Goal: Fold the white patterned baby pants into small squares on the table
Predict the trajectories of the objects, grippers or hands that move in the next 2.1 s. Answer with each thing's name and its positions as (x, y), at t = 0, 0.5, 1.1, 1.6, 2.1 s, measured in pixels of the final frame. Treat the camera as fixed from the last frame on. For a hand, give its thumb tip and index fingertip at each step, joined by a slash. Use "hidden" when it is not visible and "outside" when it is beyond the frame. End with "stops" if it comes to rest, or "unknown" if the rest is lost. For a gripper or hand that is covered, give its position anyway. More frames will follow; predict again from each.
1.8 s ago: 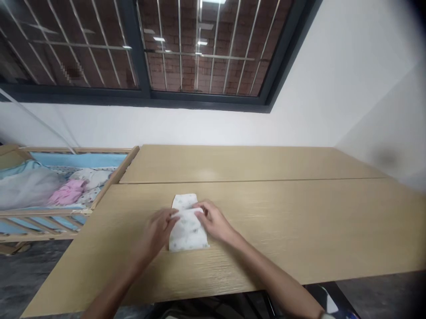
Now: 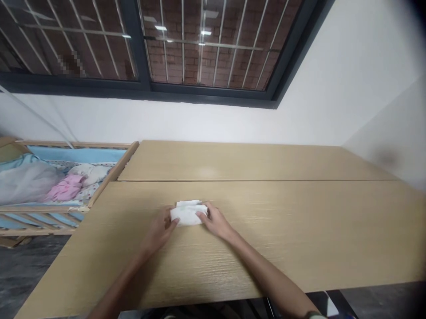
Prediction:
white patterned baby pants: (189, 214) (190, 206) (191, 209) (192, 206) (197, 209)
left hand: (177, 217)/(174, 208) (190, 213)/(188, 199) (185, 221)/(183, 206) (181, 211)/(183, 210) (190, 215)/(188, 209)
right hand: (198, 212)/(198, 207) (193, 216)/(188, 200) (202, 220)/(198, 199) (203, 202)/(200, 193) (197, 196)/(196, 190)

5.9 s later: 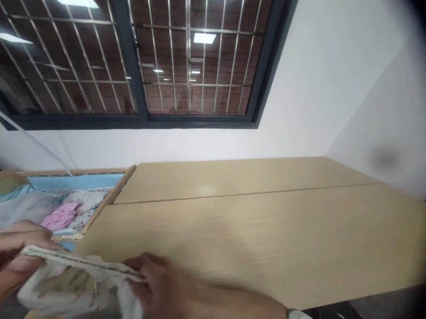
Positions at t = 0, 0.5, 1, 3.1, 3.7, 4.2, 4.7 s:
white patterned baby pants: (80, 285) (205, 242) (209, 237) (207, 229) (207, 227) (205, 232) (202, 234)
right hand: (125, 288)/(114, 267) (223, 198)/(223, 208) (215, 199)/(214, 198) (215, 196)/(215, 196) stops

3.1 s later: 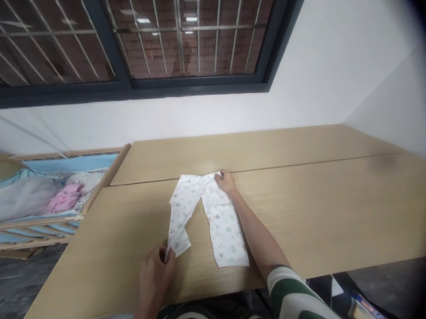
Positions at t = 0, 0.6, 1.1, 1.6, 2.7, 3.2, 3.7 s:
white patterned baby pants: (208, 208) (208, 206) (206, 211) (203, 213) (200, 216) (186, 222) (178, 229)
left hand: (169, 247)/(167, 254) (151, 239)/(150, 233) (174, 273)/(175, 260) (251, 281)/(246, 270) (235, 260)/(235, 272) (181, 263)/(176, 282) (166, 273)/(166, 256)
right hand: (217, 174)/(217, 174) (217, 174)/(216, 174) (217, 174)/(216, 173) (218, 173)/(216, 173) (215, 172)/(215, 173) (189, 170)/(193, 168) (157, 202)/(157, 188)

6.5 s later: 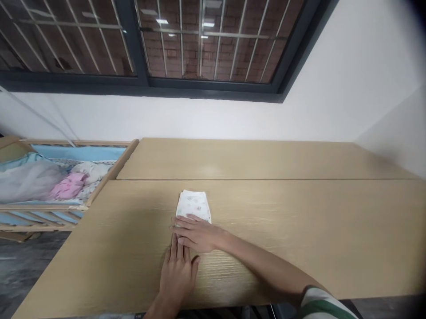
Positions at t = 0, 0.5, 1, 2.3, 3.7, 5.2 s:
left hand: (194, 252)/(187, 238) (193, 254)/(186, 235) (181, 243)/(184, 236) (186, 212)/(185, 205) (194, 224)/(197, 218) (190, 217)/(194, 212)
right hand: (181, 239)/(171, 227) (187, 199)/(184, 186) (198, 222)/(195, 214) (207, 203)/(205, 208) (210, 204)/(208, 203) (212, 220)/(203, 206)

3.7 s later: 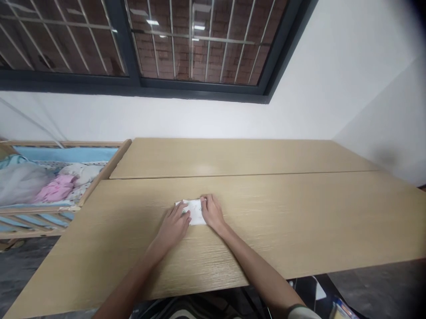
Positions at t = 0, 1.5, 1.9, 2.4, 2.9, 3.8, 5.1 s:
white patterned baby pants: (194, 212) (192, 205) (192, 209) (182, 212) stops
left hand: (188, 217)/(191, 213) (184, 211)/(188, 207) (182, 216)/(180, 205) (173, 220)/(172, 212) (194, 238)/(189, 231) (193, 236)/(188, 222) (194, 235)/(189, 221)
right hand: (203, 198)/(202, 198) (205, 213)/(196, 201) (193, 189)/(193, 179) (183, 194)/(182, 189) (170, 226)/(162, 219) (175, 213)/(167, 207) (178, 213)/(169, 208)

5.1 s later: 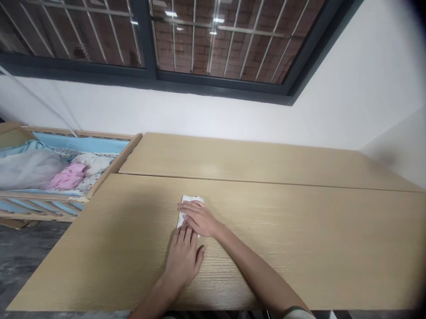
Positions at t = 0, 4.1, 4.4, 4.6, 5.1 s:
white patterned baby pants: hidden (168, 251) (181, 229) (188, 218) hidden
left hand: (201, 244)/(197, 228) (139, 190)/(135, 198) (175, 176)/(170, 182) (184, 174)/(178, 176) (239, 240)/(228, 235)
right hand: (186, 218)/(177, 211) (197, 194)/(201, 189) (211, 183)/(210, 180) (215, 178)/(213, 176) unknown

